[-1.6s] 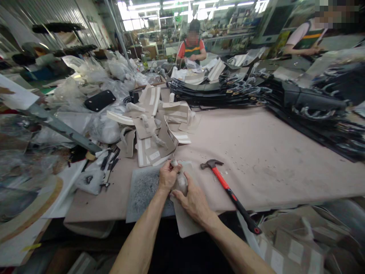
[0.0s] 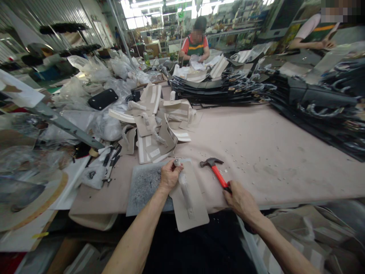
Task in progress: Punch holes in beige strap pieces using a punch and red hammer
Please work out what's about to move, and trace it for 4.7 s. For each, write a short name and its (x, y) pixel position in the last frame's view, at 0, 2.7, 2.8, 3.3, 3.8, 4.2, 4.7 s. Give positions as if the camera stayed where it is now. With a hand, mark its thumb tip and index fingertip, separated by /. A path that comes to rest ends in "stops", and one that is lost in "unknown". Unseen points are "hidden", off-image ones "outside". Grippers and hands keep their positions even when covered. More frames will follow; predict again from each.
metal hole punch: (176, 164) (175, 164) (173, 166) (171, 163) (159, 164) (174, 161) (176, 161)
beige strap piece: (164, 136) (157, 137) (158, 135) (166, 129) (184, 195) stops
left hand: (182, 167)/(182, 164) (178, 169)/(177, 163) (178, 170)/(176, 162) (175, 165)/(174, 161) (166, 163)/(164, 162) (182, 161)/(178, 158) (182, 162)/(180, 160)
right hand: (227, 190)/(229, 190) (151, 149)/(156, 141) unknown

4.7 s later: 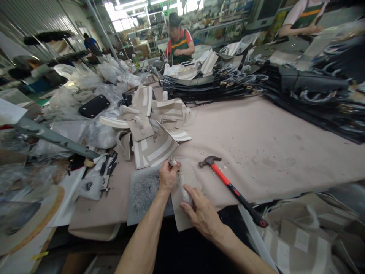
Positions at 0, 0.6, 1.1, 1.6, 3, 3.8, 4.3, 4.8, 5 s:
red and black claw hammer: (229, 184) (227, 184) (225, 176) (230, 141) (229, 183) (229, 183) (229, 183) (227, 178) (213, 172)
metal hole punch: (173, 164) (178, 165) (178, 166) (178, 166) (164, 157) (178, 160) (180, 162) stops
left hand: (179, 164)/(177, 162) (183, 167)/(181, 164) (182, 169)/(183, 167) (181, 169)/(182, 167) (171, 157)/(168, 155) (184, 162)/(182, 160) (185, 165)/(184, 162) (185, 166)/(186, 165) (185, 166)/(186, 165)
right hand: (185, 203)/(184, 186) (213, 184)/(215, 175) (215, 172)/(217, 180) (210, 156)/(213, 162) (186, 181)/(188, 173) (185, 182)/(184, 180) (207, 178)/(208, 171) (218, 172)/(220, 180) (207, 171)/(211, 175)

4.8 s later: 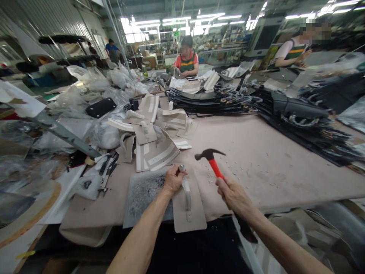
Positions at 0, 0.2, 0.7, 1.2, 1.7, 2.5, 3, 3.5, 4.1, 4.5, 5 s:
red and black claw hammer: (224, 185) (212, 179) (217, 182) (227, 194) stops
metal hole punch: (181, 169) (182, 169) (182, 172) (180, 170) (159, 173) hidden hidden (160, 176) (169, 170) (171, 169) (175, 167)
beige strap piece: (160, 152) (160, 152) (160, 152) (160, 152) (160, 152) (160, 152) (160, 152) (180, 138) (184, 203) (180, 203) (184, 200)
left hand: (185, 172)/(186, 171) (185, 172)/(186, 170) (185, 172)/(186, 170) (186, 173)/(186, 171) (168, 172)/(167, 171) (164, 174)/(166, 173) unknown
right hand: (216, 179)/(218, 187) (207, 176)/(210, 181) (209, 178)/(214, 183) (197, 191)/(189, 183) (196, 179)/(190, 172) (151, 177)/(146, 172) unknown

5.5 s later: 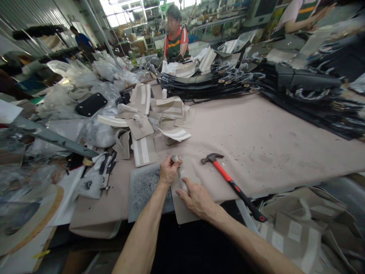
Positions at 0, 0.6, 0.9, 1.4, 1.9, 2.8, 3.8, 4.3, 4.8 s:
red and black claw hammer: (230, 181) (227, 185) (217, 173) (219, 143) (219, 173) (225, 183) (223, 181) (215, 163) (209, 157)
metal hole punch: (175, 160) (176, 160) (177, 161) (177, 162) (177, 163) (167, 157) (174, 161) (178, 163) (178, 163)
right hand: (179, 190)/(182, 181) (221, 182)/(223, 181) (208, 169)/(212, 174) (205, 151)/(206, 154) (213, 172)/(215, 172) (187, 177)/(185, 171) (217, 178)/(220, 179) (206, 165)/(209, 170) (204, 155)/(208, 160)

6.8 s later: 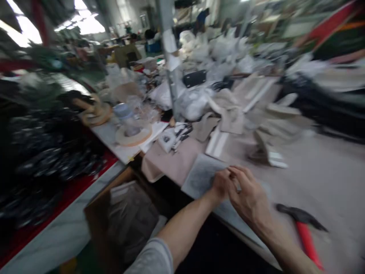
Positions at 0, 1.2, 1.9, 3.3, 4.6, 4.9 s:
red and black claw hammer: (308, 245) (308, 245) (308, 245) outside (327, 244) (341, 257)
metal hole punch: hidden (233, 171) (254, 171) (259, 178) (260, 178) (254, 169)
beige strap piece: (271, 148) (248, 211) (252, 214) (260, 217) (260, 217) (256, 216)
left hand: (230, 171)/(231, 176) (241, 175)/(237, 172) (265, 178)/(258, 171) (265, 184)/(266, 182) (265, 187)/(266, 184) (264, 177)/(256, 175)
right hand: (225, 178)/(223, 169) (266, 203)/(270, 193) (264, 198)/(271, 183) (322, 239)/(319, 243) (297, 221)/(296, 204) (257, 212)/(252, 209)

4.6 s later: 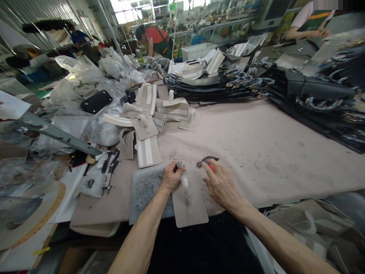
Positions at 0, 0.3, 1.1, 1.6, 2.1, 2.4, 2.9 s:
red and black claw hammer: (221, 181) (228, 184) (228, 184) (224, 180) (223, 194) (225, 178) (244, 154)
metal hole punch: (179, 165) (173, 161) (174, 162) (180, 164) (180, 163) (185, 167) (185, 166)
left hand: (184, 169)/(184, 166) (181, 163)/(178, 163) (182, 164)/(178, 158) (186, 165)/(184, 162) (186, 166)/(184, 163) (188, 170)/(189, 166) (188, 170)/(189, 168)
right hand: (206, 179)/(201, 169) (186, 194)/(183, 194) (187, 188)/(189, 188) (212, 182)/(215, 176) (215, 188)/(218, 190) (218, 177)/(222, 184) (228, 162)/(231, 168)

